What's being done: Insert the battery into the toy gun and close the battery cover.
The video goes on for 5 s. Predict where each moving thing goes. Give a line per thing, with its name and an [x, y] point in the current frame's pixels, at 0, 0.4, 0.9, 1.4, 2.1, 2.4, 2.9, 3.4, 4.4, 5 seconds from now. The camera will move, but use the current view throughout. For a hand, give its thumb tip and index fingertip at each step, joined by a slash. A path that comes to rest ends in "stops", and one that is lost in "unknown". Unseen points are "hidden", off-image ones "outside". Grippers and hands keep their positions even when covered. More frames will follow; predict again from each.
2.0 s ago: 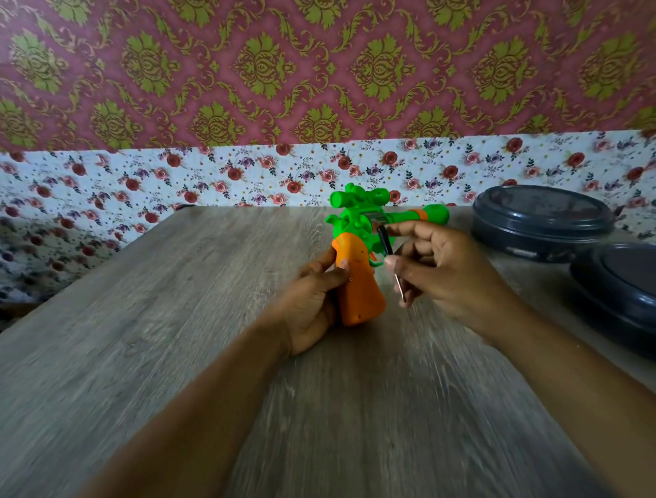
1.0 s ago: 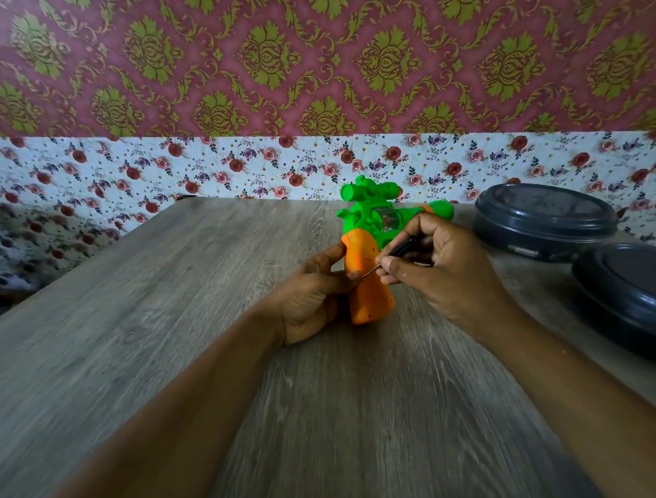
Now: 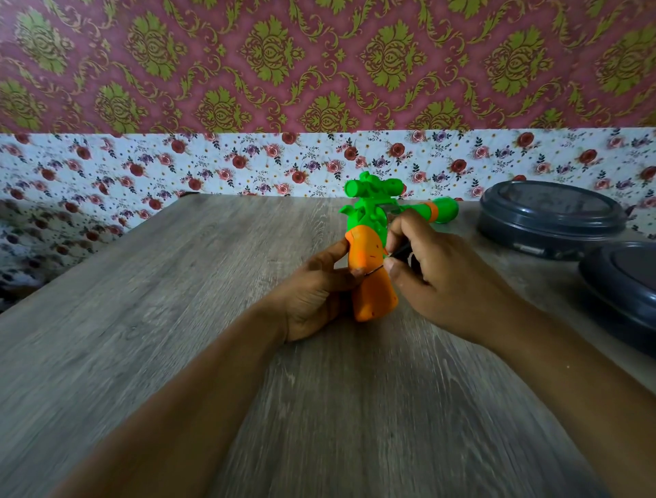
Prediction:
small black-handled screwdriver: [397, 257] [397, 259] [398, 258] [397, 260] [399, 254] [399, 257] [396, 260] [388, 269] [394, 257] [398, 251]
right hand: [377, 259]/[388, 250] [374, 262]/[383, 253] [377, 262]/[385, 249] [374, 262]/[390, 255] [380, 258]/[391, 254] [372, 256]/[392, 255] [380, 256]/[398, 259] [374, 251]/[411, 266] [386, 246]/[392, 248] [391, 248]/[390, 251]

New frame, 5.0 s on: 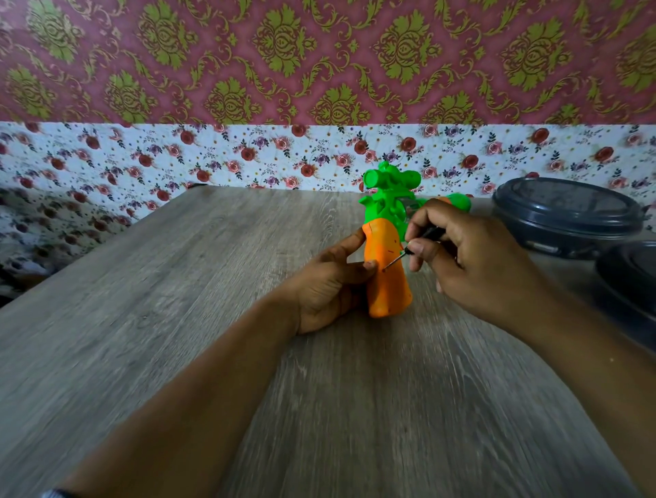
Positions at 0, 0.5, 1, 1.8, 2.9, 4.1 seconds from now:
small black-handled screwdriver: [414, 245] [413, 252] [410, 259] [412, 260] [413, 253] [411, 252]
right hand: [406, 242]/[406, 245] [393, 234]/[413, 256] [399, 268]/[396, 263] [387, 258]/[416, 272] [398, 256]/[403, 257] [388, 251]/[399, 256]

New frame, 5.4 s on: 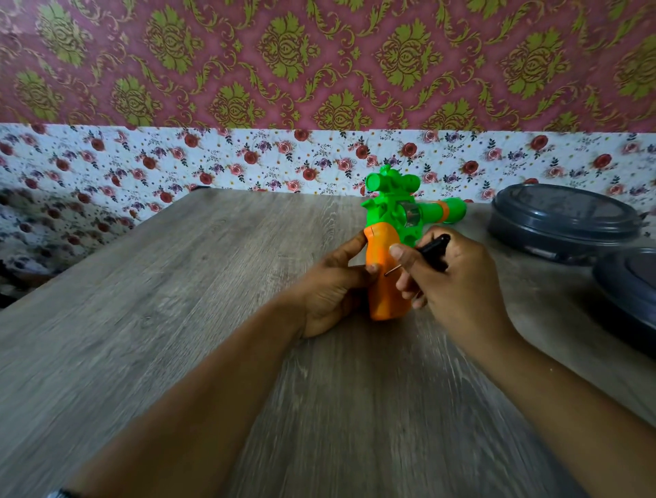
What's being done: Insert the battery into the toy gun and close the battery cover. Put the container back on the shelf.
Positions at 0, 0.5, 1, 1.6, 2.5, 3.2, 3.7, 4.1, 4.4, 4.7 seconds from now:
green and orange toy gun: [396, 215] [386, 215] [364, 224] [339, 227] [343, 228] stops
small black-handled screwdriver: [420, 253] [425, 262] [394, 274] [359, 277] [401, 285] [457, 285] [459, 284] [467, 291] [460, 284] [528, 240]
left hand: [381, 270]/[384, 229] [369, 265]/[374, 228] [337, 257]/[344, 250] [312, 245]/[320, 254] [334, 248]/[328, 220] [415, 308]/[408, 278] [408, 311]/[398, 293] [402, 308]/[396, 301] [398, 310]/[392, 316] [398, 312]/[394, 308]
right hand: [393, 241]/[406, 264] [395, 264]/[388, 245] [361, 292]/[358, 246] [329, 283]/[324, 247] [385, 289]/[370, 256] [443, 312]/[417, 275] [443, 316]/[424, 276] [460, 328]/[434, 286] [444, 302]/[433, 302] [524, 268]/[502, 243]

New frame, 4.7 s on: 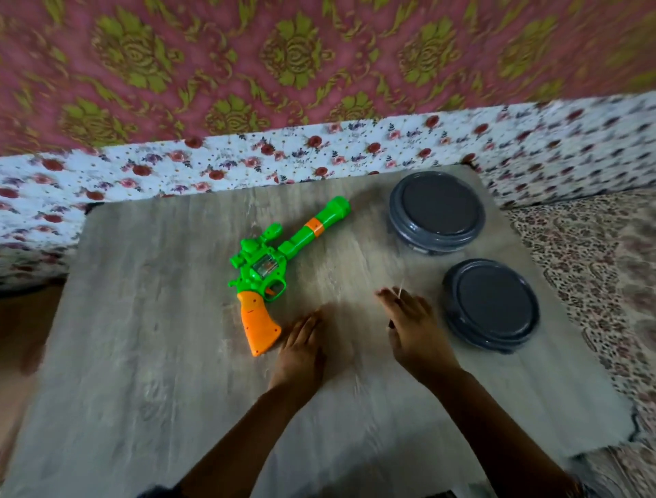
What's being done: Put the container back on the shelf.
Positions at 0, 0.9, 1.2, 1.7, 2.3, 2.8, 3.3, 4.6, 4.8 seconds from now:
small black-handled screwdriver: [398, 297] [513, 253] [511, 258] [487, 277] [399, 308] hidden hidden hidden hidden
round dark grey lidded container: [436, 212] [425, 214] [418, 219] [354, 213] [202, 308] [141, 361] outside outside outside
round dark grey lidded container: [491, 304] [479, 311] [477, 316] [447, 341] [349, 368] [291, 358] [161, 411] outside outside
left hand: [321, 351]/[318, 329] [424, 215]/[414, 227] [418, 229]/[412, 231] [341, 246]/[332, 240] [143, 379]/[135, 363] [77, 464]/[62, 441] outside outside outside
right hand: [392, 325]/[383, 295] [507, 264]/[496, 261] [509, 270]/[496, 266] [480, 291]/[464, 285] [388, 326]/[377, 317] [319, 303]/[311, 293] [169, 343]/[161, 333] outside outside

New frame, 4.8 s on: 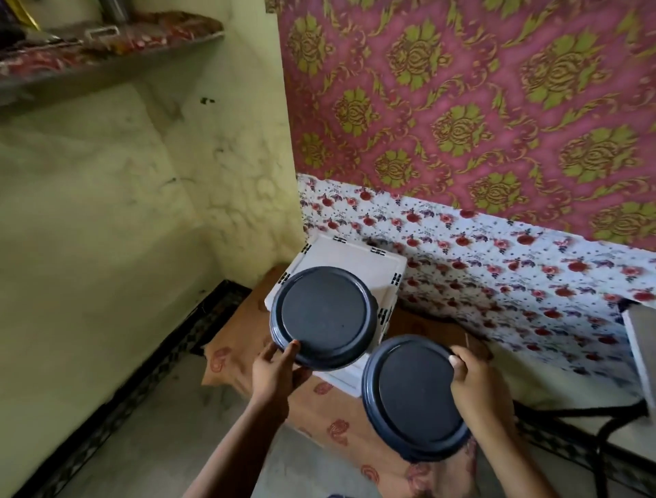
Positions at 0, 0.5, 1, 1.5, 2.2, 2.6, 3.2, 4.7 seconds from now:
small black-handled screwdriver: hidden hidden hidden hidden [351, 360] [337, 360] [311, 359] hidden
round dark grey lidded container: [323, 317] [358, 288] [376, 287] stops
round dark grey lidded container: [416, 397] [379, 391] [340, 408] [318, 384] [332, 348] [331, 335] [327, 345] [327, 345]
left hand: [298, 342]/[297, 341] [317, 289]/[315, 290] [303, 325]/[303, 319] [287, 385]/[290, 368] [310, 358]/[309, 358] [318, 351]/[318, 343] [272, 334]/[268, 320] [268, 327]/[275, 298]
right hand: [456, 354]/[449, 343] [421, 365]/[420, 360] [375, 397]/[380, 390] [355, 394]/[357, 379] [349, 389]/[345, 356] [355, 362]/[353, 331] [305, 384]/[306, 351] [283, 268]/[293, 253]

